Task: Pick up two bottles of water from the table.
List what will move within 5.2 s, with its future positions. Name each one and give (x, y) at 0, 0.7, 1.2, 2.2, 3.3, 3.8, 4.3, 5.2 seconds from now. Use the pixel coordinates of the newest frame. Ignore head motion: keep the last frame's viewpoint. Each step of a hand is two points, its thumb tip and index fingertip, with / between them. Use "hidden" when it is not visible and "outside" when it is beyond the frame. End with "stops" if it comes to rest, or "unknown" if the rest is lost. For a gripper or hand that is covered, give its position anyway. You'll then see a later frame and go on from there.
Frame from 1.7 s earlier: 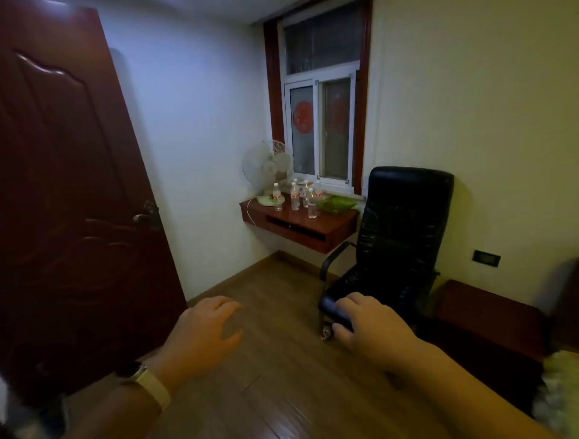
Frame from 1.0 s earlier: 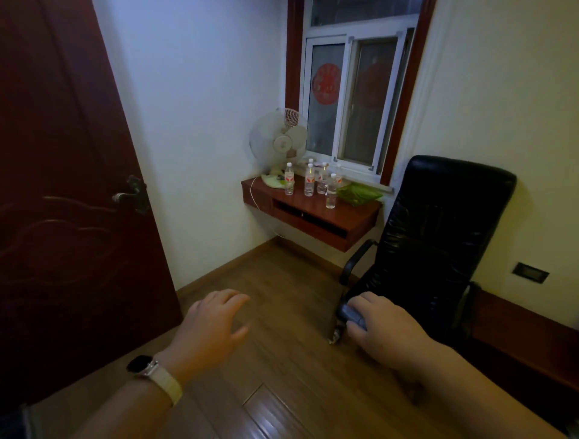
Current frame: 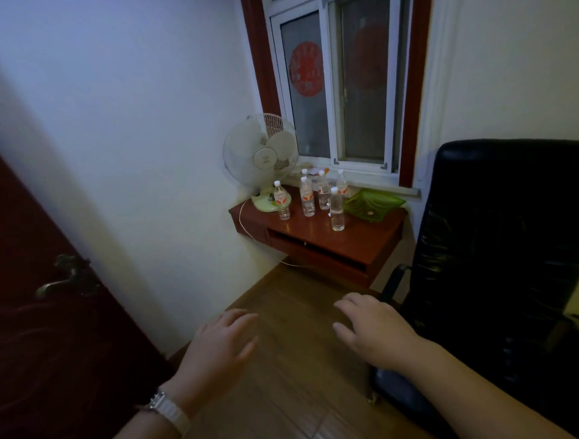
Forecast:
clear water bottle with torn white label: (337, 210) (337, 210) (337, 210) (337, 210) (333, 200) (326, 198) (318, 198) (320, 199)
left hand: (259, 337)/(258, 310) (257, 256)/(261, 246) (251, 221)/(255, 214) (310, 205)/(313, 202) (327, 211)/(331, 207) (317, 210)/(322, 207) (305, 203)/(300, 201) (312, 195)/(309, 190)
right hand: (329, 321)/(329, 299) (300, 247)/(302, 240) (286, 215)/(293, 212) (328, 211)/(331, 213) (328, 202)/(329, 196) (319, 197)/(320, 191) (310, 198)/(312, 192) (311, 198)/(319, 191)

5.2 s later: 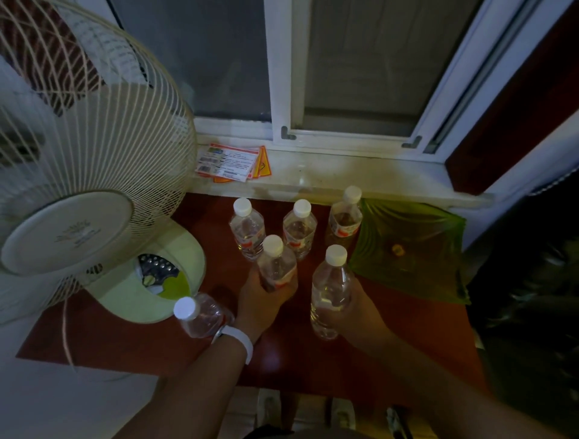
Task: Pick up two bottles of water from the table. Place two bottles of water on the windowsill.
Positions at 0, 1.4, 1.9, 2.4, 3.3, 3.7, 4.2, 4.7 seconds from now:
clear water bottle with torn white label: (330, 293) outside outside hidden hidden hidden hidden hidden
clear water bottle with red and white label: (278, 267) (510, 419) outside hidden hidden hidden hidden hidden
left hand: (299, 284)/(277, 259) outside/(532, 416) outside unknown
right hand: (316, 310)/(326, 279) outside unknown

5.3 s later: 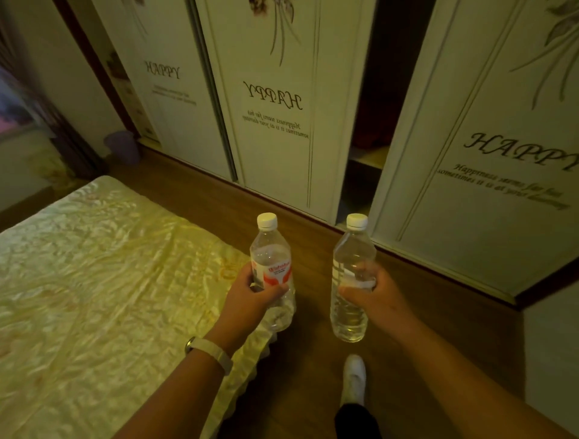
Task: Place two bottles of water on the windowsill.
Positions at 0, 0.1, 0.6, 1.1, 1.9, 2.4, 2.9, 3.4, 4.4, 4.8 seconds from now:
clear water bottle with torn white label: (352, 281) (359, 256) (378, 170) (336, 136) (255, 97) (215, 75) (187, 73) (138, 68) (87, 55) (68, 55)
clear water bottle with red and white label: (272, 273) (285, 249) (332, 162) (298, 132) (222, 106) (191, 83) (161, 79) (113, 76) (67, 58) (47, 59)
left hand: (287, 286)/(277, 266) (300, 260)/(290, 242) (342, 168)/(331, 157) (307, 134)/(298, 127) (230, 106)/(220, 104) (199, 85)/(190, 81) (168, 79)/(159, 77) (120, 76)/(113, 75) (75, 60)/(66, 57) (56, 61)/(46, 58)
right hand: (340, 287)/(351, 263) (348, 261)/(358, 241) (370, 173)/(376, 160) (330, 140)/(334, 131) (251, 101)/(251, 94) (212, 74)/(210, 74) (185, 76)/(183, 70) (135, 71)/(134, 67) (84, 56)/(82, 53) (67, 57)/(64, 54)

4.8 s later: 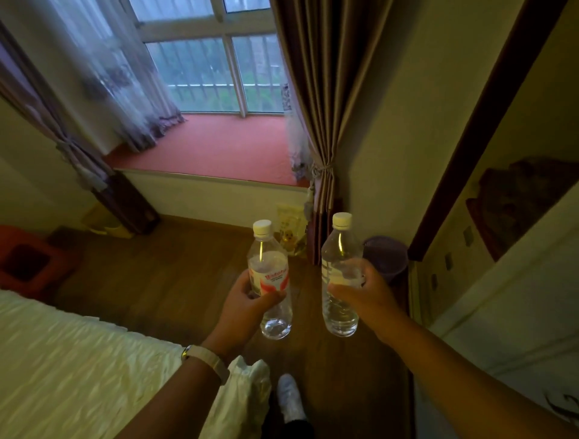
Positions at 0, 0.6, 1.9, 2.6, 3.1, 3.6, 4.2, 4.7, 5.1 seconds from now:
clear water bottle with torn white label: (341, 276) (272, 180) (196, 107) (141, 97) (142, 102) (153, 96) (163, 105) (165, 114) (170, 121)
clear water bottle with red and white label: (270, 280) (222, 183) (158, 119) (101, 112) (109, 107) (125, 96) (143, 108) (157, 119) (160, 123)
left hand: (281, 295)/(273, 274) (229, 190)/(225, 178) (167, 124)/(159, 121) (110, 116)/(105, 112) (116, 112)/(112, 108) (131, 101)/(127, 98) (148, 113)/(145, 110) (160, 123)/(158, 122) (164, 125)/(162, 125)
right hand: (328, 285)/(339, 262) (264, 190)/(272, 174) (191, 111)/(195, 109) (138, 104)/(140, 97) (138, 107)/(142, 101) (150, 100)/(154, 96) (158, 110)/(166, 106) (161, 119)/(168, 115) (167, 127)/(173, 121)

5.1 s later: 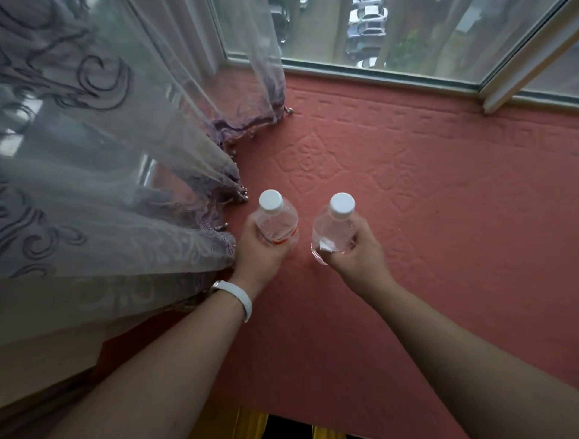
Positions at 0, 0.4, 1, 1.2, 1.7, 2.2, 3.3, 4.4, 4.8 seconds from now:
clear water bottle with torn white label: (332, 231) (331, 239) (346, 259) (346, 259) (346, 259) (346, 259) hidden hidden hidden
clear water bottle with red and white label: (276, 222) (282, 225) (286, 235) (286, 235) (286, 235) (286, 235) hidden hidden hidden
left hand: (301, 237)/(273, 214) (302, 244)/(275, 218) (291, 288)/(265, 251) (303, 322)/(280, 282) outside/(431, 431) unknown
right hand: (316, 250)/(335, 220) (316, 259)/(337, 226) (361, 282)/(371, 247) (410, 308)/(406, 272) outside unknown

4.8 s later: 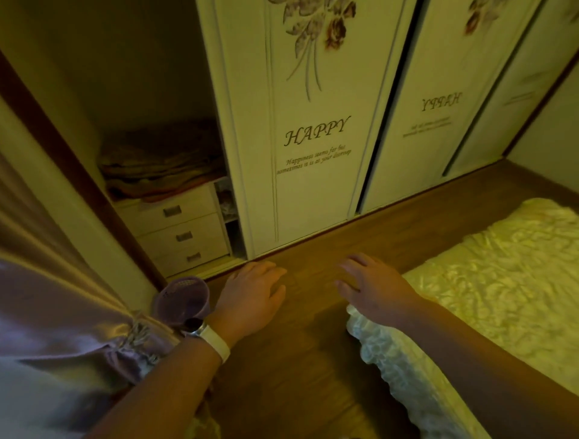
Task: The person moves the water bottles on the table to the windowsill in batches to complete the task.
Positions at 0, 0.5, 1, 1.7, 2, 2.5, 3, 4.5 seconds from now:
left hand: (286, 282)/(287, 262) (325, 210)/(325, 202) (366, 158)/(366, 156) (390, 122)/(393, 126) (412, 114)/(416, 118) (467, 112)/(468, 116) (502, 104)/(506, 105) outside
right hand: (336, 278)/(333, 261) (356, 219)/(354, 211) (391, 167)/(391, 163) (409, 127)/(415, 127) (430, 121)/(437, 123) (480, 123)/(486, 127) (524, 111)/(528, 115) outside

